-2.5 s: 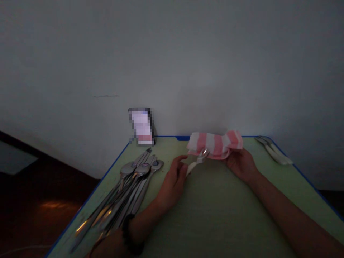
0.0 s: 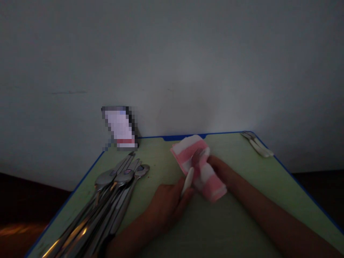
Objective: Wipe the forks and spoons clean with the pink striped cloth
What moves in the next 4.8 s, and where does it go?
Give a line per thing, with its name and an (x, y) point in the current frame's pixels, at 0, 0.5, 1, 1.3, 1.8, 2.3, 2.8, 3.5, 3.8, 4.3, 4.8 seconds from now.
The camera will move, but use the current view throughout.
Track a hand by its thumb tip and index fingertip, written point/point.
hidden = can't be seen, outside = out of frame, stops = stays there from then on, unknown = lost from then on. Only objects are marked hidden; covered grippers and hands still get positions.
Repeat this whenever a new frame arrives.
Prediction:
pink and white striped cloth: hidden (190, 156) (186, 157) (189, 157) (186, 159) (187, 160) (187, 158) (196, 151) (197, 156) stops
white-handled fork: (192, 171) (190, 179) (185, 179) (189, 179) (187, 180) (187, 181) (188, 176) (186, 168) (191, 172) stops
left hand: (191, 191)/(190, 192) (192, 191)/(188, 194) (190, 187)/(187, 188) (192, 190)/(188, 188) (190, 188)/(187, 188) (191, 190)/(189, 187) (191, 189)/(190, 185) (187, 182)/(186, 192) (190, 187)/(186, 195) (189, 187)/(189, 190) (190, 188)/(190, 187)

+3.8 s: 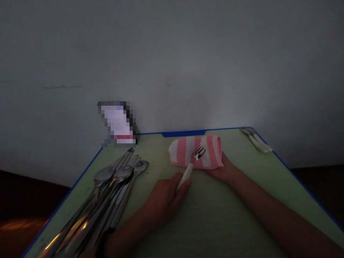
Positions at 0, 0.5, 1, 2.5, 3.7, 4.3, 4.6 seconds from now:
pink and white striped cloth: (196, 152) (195, 155) (196, 154) (190, 159) (189, 158) (192, 154) (187, 159)
left hand: (189, 182)/(185, 190) (188, 182)/(187, 185) (189, 183)/(189, 183) (190, 184)/(191, 178) (190, 184)/(191, 178) (187, 180)/(188, 181) (188, 182)/(189, 174)
right hand: (203, 143)/(194, 144) (205, 143)/(196, 147) (203, 147)/(198, 150) (194, 153)/(193, 153) (198, 147)/(194, 156) (205, 138)/(195, 147) (194, 156)/(190, 154)

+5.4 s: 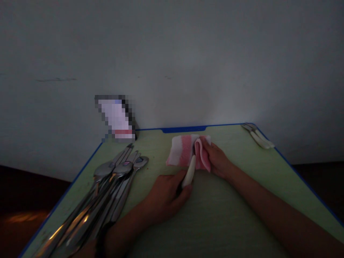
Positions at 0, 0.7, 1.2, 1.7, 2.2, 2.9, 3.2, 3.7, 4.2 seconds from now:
white-handled fork: (192, 162) (195, 162) (196, 162) (194, 164) (195, 164) (199, 171) (198, 162) (196, 166) (193, 166)
left hand: (191, 186)/(189, 188) (193, 186)/(184, 195) (194, 189)/(188, 193) (192, 189)/(185, 195) (194, 186)/(188, 193) (191, 184)/(193, 183) (193, 186)/(191, 187) (193, 182)/(189, 186) (192, 183)/(186, 189)
right hand: (201, 139)/(196, 144) (196, 144)/(195, 145) (197, 143)/(195, 146) (200, 139)/(197, 144) (197, 141)/(193, 146) (196, 145)/(194, 146) (202, 138)/(199, 142) (201, 139)/(195, 143) (195, 147)/(190, 149)

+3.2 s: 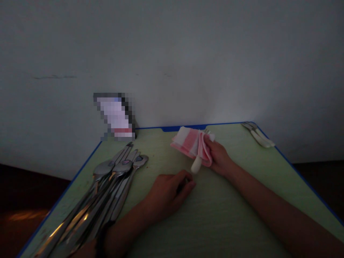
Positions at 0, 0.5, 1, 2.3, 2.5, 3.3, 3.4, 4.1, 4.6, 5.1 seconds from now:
pink and white striped cloth: (193, 145) (189, 149) (186, 155) (187, 152) (186, 153) (185, 156) (185, 156) (186, 153) (190, 148) (192, 145)
white-handled fork: (198, 161) (196, 165) (193, 165) (192, 165) (191, 165) (189, 167) (188, 167) (187, 163) (185, 158) (186, 157)
left hand: (193, 185)/(191, 185) (193, 181)/(189, 185) (192, 182)/(186, 188) (188, 189)/(189, 185) (192, 188)/(187, 187) (192, 189)/(190, 189) (193, 189)/(191, 188) (190, 179)/(191, 172) (185, 172)/(184, 154) (184, 174)/(186, 153)
right hand: (202, 136)/(199, 141) (201, 138)/(195, 141) (195, 146)/(190, 148) (195, 148)/(194, 146) (195, 149)/(192, 146) (192, 149)/(190, 152) (193, 149)/(190, 151) (195, 146)/(192, 149) (201, 147)/(196, 145) (206, 143)/(197, 139)

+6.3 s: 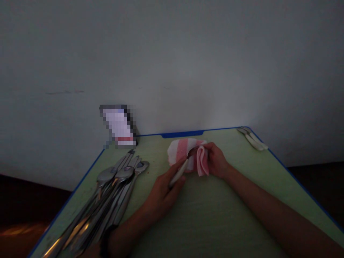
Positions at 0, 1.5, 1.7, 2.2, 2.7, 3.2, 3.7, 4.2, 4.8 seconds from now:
pink and white striped cloth: (188, 155) (189, 156) (190, 157) (190, 160) (191, 158) (194, 149) (185, 159) stops
left hand: (184, 179)/(185, 160) (184, 178)/(186, 160) (183, 178)/(187, 160) (182, 180)/(187, 162) (181, 180)/(185, 162) (183, 175)/(186, 172) (188, 179)/(191, 184) (188, 180)/(194, 181) (187, 179)/(188, 189)
right hand: (202, 147)/(194, 148) (204, 149)/(197, 147) (201, 149)/(196, 148) (202, 153)/(197, 151) (201, 149)/(196, 150) (206, 140)/(197, 139) (192, 158)/(188, 156) (196, 145)/(189, 152) (193, 154)/(187, 153)

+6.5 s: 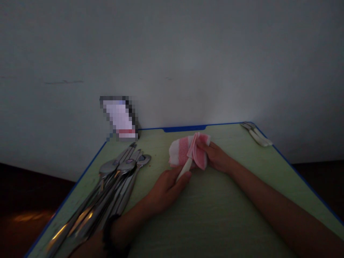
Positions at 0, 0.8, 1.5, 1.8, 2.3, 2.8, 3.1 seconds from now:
pink and white striped cloth: (190, 150) (192, 152) (191, 160) (187, 149) (187, 148) (186, 153) (186, 155)
white-handled fork: (189, 162) (187, 158) (188, 176) (177, 163) (179, 166) (184, 174) (186, 177)
left hand: (190, 174)/(194, 176) (188, 170)/(187, 179) (195, 181)/(192, 184) (184, 164)/(184, 176) (186, 167)/(183, 181) (191, 176)/(184, 189) (194, 179)/(186, 191)
right hand: (197, 140)/(191, 144) (208, 146)/(200, 146) (190, 150)/(192, 154) (203, 142)/(197, 144) (196, 144)/(191, 140) (196, 153)/(192, 144) (195, 153)/(190, 151)

